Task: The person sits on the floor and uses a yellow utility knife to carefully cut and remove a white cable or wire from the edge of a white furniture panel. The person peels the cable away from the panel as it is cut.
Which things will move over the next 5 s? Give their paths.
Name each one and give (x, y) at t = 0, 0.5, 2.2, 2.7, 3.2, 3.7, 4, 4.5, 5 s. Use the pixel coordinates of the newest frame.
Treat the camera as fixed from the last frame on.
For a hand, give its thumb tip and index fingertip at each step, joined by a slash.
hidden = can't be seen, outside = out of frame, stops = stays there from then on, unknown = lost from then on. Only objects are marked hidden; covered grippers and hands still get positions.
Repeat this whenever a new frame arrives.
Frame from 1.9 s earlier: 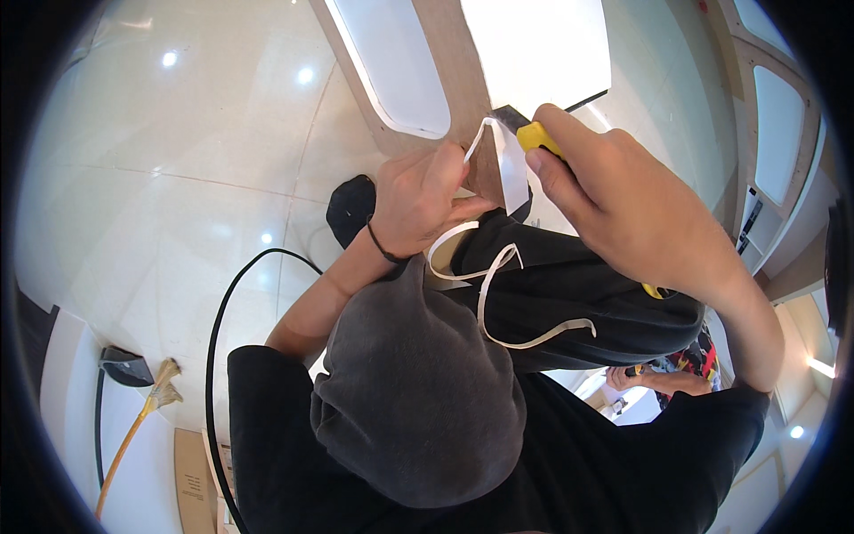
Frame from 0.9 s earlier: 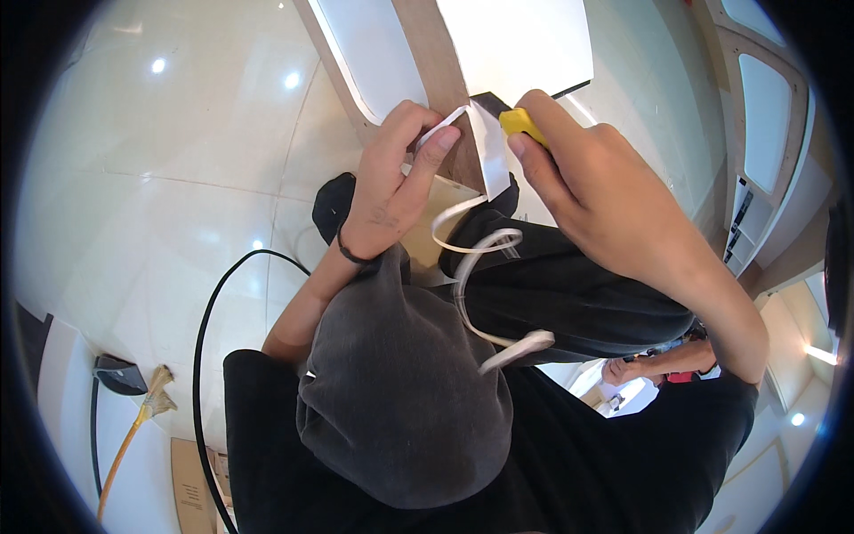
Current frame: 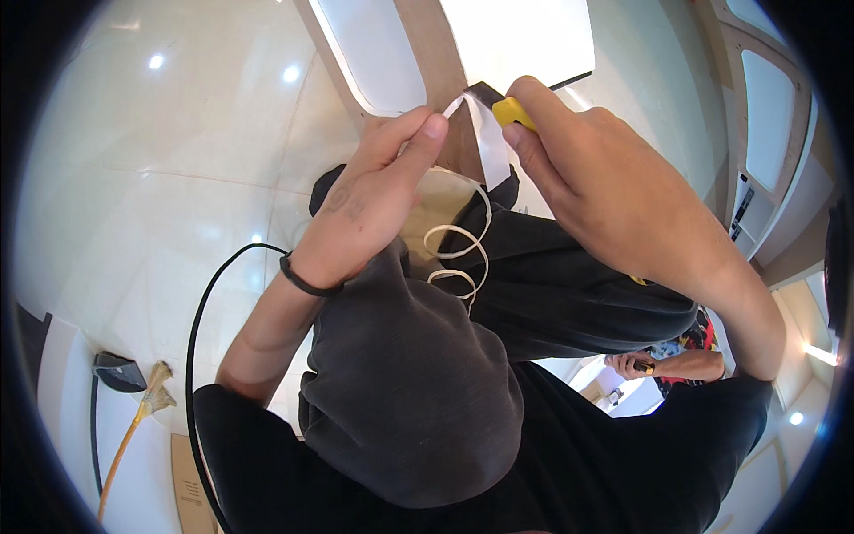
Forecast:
yellow utility knife: (511, 113) (518, 111) (530, 138) (517, 125) (522, 131) (521, 131) (505, 122) (531, 130) (520, 136)
thin curly white strip: (460, 240) (465, 234) (492, 253) (479, 241) (472, 244) (445, 244) (457, 237) (440, 236) (453, 215)
left hand: (436, 119)/(427, 120) (413, 118)/(412, 161) (455, 111)/(465, 147) (438, 103)/(454, 128) (428, 110)/(439, 138) (417, 114)/(426, 150) (422, 113)/(433, 150) (481, 101)/(467, 135) (457, 117)/(451, 138)
right hand: (516, 141)/(525, 123) (522, 135)/(531, 122) (533, 162)/(541, 144) (524, 156)/(528, 126) (524, 154)/(533, 138) (522, 156)/(530, 136) (508, 142)/(508, 114) (530, 149)/(535, 136) (521, 159)/(528, 142)

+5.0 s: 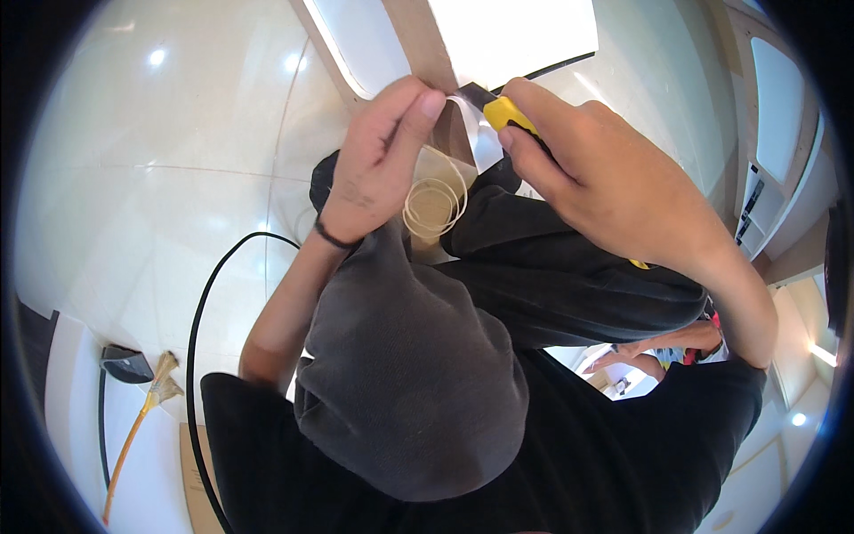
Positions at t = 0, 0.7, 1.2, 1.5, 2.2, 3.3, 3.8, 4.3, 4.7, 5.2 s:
yellow utility knife: (506, 115) (509, 129) (504, 123) (486, 116) (516, 129) (540, 127) (507, 130) stops
thin curly white strip: (438, 200) (413, 188) (416, 162) (415, 165) (424, 160) (406, 197) (344, 94) (332, 87) (341, 84) (345, 83)
left hand: (438, 98)/(435, 120) (466, 181)/(427, 131) (470, 175)/(429, 146) (468, 176)/(415, 160) (472, 170)/(417, 163) (465, 110)/(446, 111) (420, 138)/(435, 124) (470, 165)/(443, 123) (468, 171)/(426, 160) (468, 175)/(415, 175)
right hand: (506, 139)/(515, 121) (511, 155)/(526, 144) (496, 147)/(507, 133) (483, 142)/(491, 121) (510, 150)/(519, 134) (540, 150)/(543, 128) (514, 155)/(513, 132) (511, 161)/(506, 130) (514, 159)/(513, 133) (508, 162)/(502, 136)

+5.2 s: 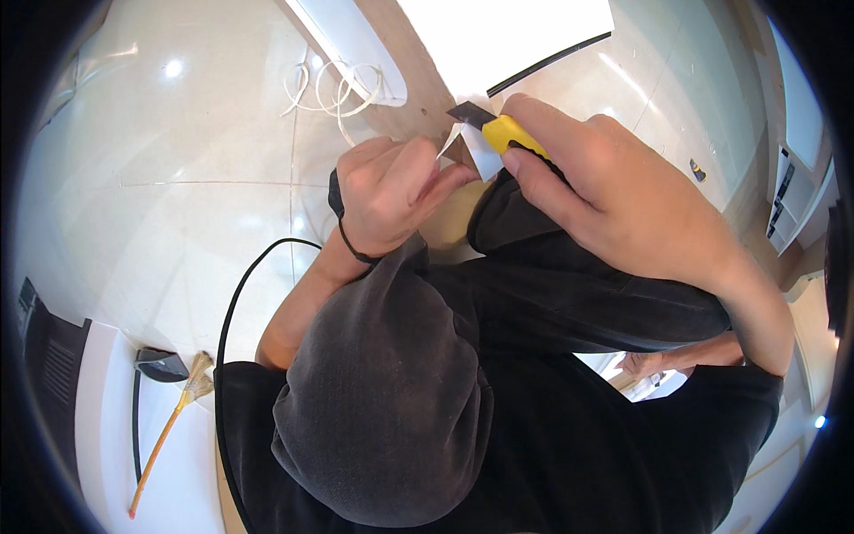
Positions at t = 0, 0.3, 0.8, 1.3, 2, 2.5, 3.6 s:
yellow utility knife: (506, 135) (513, 138) (504, 131) (497, 132) (514, 137) (545, 129) (499, 138)
right hand: (512, 167)/(506, 136) (515, 168)/(512, 140) (506, 161)/(490, 126) (500, 161)/(498, 130) (513, 164)/(514, 132) (544, 160)/(555, 142) (496, 167)/(506, 141)

